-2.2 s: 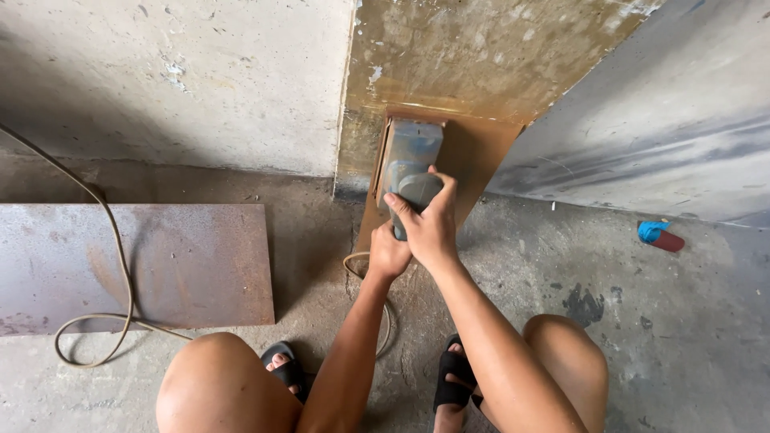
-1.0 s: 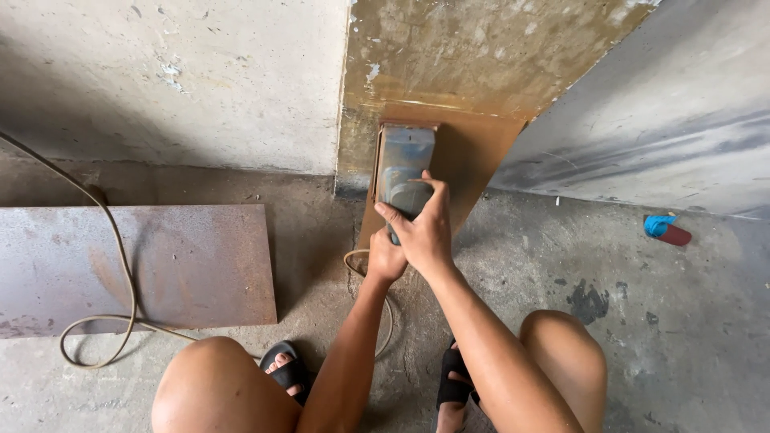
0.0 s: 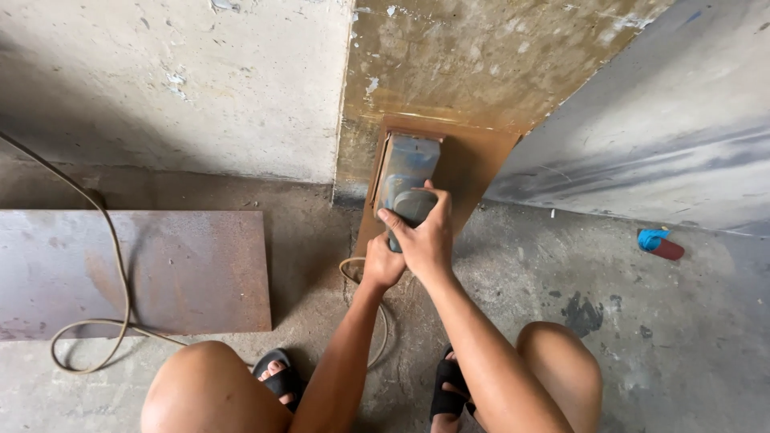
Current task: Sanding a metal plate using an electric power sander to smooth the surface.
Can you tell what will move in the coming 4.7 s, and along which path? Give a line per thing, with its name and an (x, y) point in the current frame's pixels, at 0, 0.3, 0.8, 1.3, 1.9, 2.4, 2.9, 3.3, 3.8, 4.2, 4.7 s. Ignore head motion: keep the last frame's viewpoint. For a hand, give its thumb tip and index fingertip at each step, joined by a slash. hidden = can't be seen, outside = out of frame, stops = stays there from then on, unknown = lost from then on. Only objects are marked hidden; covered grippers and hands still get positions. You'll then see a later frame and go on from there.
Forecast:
right hand: (383, 213)/(423, 194) (388, 209)/(427, 190) (393, 206)/(432, 186) (388, 205)/(428, 184) (383, 203)/(423, 183) (385, 205)/(426, 185) (388, 204)/(429, 186) (390, 218)/(428, 199) (386, 223)/(422, 203) (379, 228)/(417, 209) (378, 221)/(420, 203)

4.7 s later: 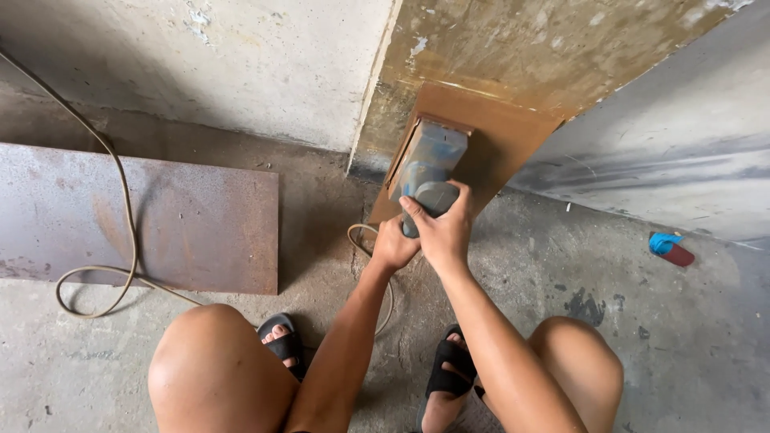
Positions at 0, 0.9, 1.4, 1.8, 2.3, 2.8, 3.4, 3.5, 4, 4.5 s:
grey-blue electric sander: (428, 172) (471, 162) (480, 168) (479, 190) (492, 196) (500, 192) (489, 187) (499, 182) (492, 183) (466, 185)
left hand: (432, 236)/(420, 233) (470, 235)/(454, 221) (482, 240)/(465, 225) (479, 252)/(467, 241) (489, 254)/(478, 249) (493, 252)/(482, 241) (482, 247)/(471, 239) (492, 246)/(479, 233) (483, 246)/(472, 235) (465, 242)/(457, 236)
right hand: (403, 197)/(447, 183) (459, 185)/(502, 179) (467, 191)/(510, 184) (469, 208)/(508, 198) (483, 216)/(525, 201) (496, 210)/(536, 200) (480, 205)/(523, 194) (494, 200)/(538, 191) (485, 199)/(528, 193) (453, 204)/(498, 189)

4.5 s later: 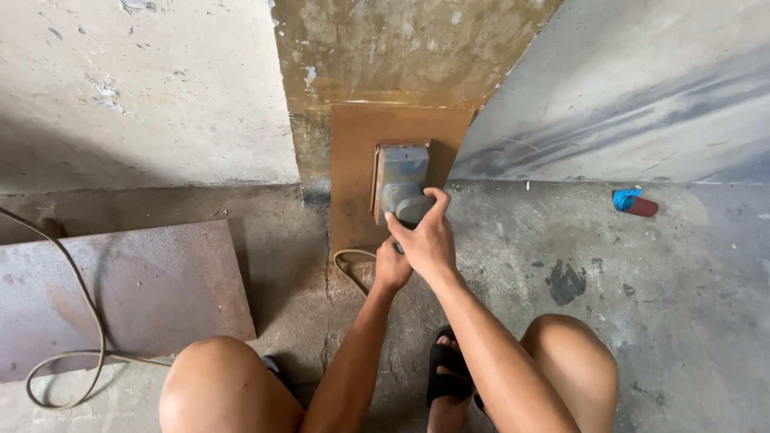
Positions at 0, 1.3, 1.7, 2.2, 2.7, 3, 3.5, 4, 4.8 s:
grey-blue electric sander: (403, 191) (390, 183) (372, 179) (379, 167) (402, 163) (376, 182) (382, 171) (380, 176) (374, 168)
left hand: (420, 245)/(413, 240) (404, 241)/(397, 240) (395, 238)/(390, 236) (394, 231)/(386, 231) (412, 232)/(401, 225) (397, 239)/(392, 239) (399, 232)/(391, 228) (398, 237)/(390, 235) (390, 233)/(381, 230)
right hand: (385, 214)/(427, 190) (369, 205)/(412, 184) (351, 207)/(393, 182) (359, 191)/(404, 171) (388, 188)/(432, 173) (355, 210)/(397, 186) (357, 196)/(402, 173) (354, 203)/(399, 179) (345, 196)/(392, 176)

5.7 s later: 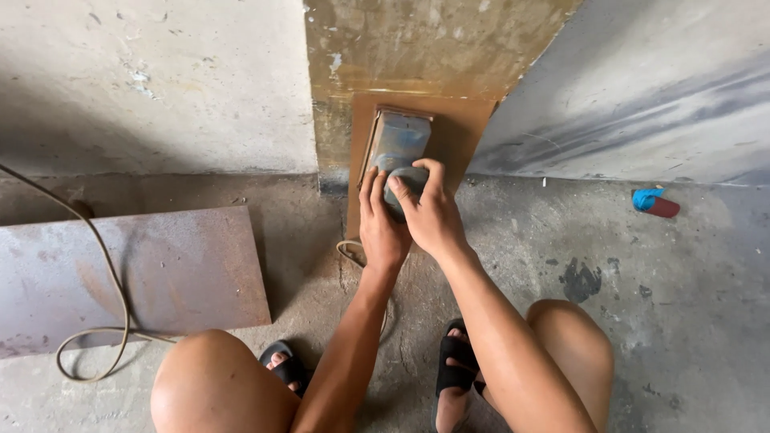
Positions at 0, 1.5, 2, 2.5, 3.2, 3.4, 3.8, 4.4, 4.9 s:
grey-blue electric sander: (398, 162) (389, 181) (385, 182) (386, 178) (380, 183) (377, 166) (385, 180) stops
left hand: (410, 203)/(383, 173) (411, 217)/(367, 189) (403, 217)/(362, 189) (404, 218)/(367, 184) (403, 218)/(359, 190) (400, 204)/(354, 175) (406, 218)/(366, 188) (413, 219)/(373, 192) (413, 218)/(374, 188)
right hand: (390, 180)/(423, 165) (531, 232)/(539, 217) (491, 174)/(495, 171) (471, 158)/(480, 151) (470, 161)/(483, 149) (470, 162)/(483, 149) (471, 167)/(482, 157) (475, 166)/(489, 156) (479, 166)/(492, 155)

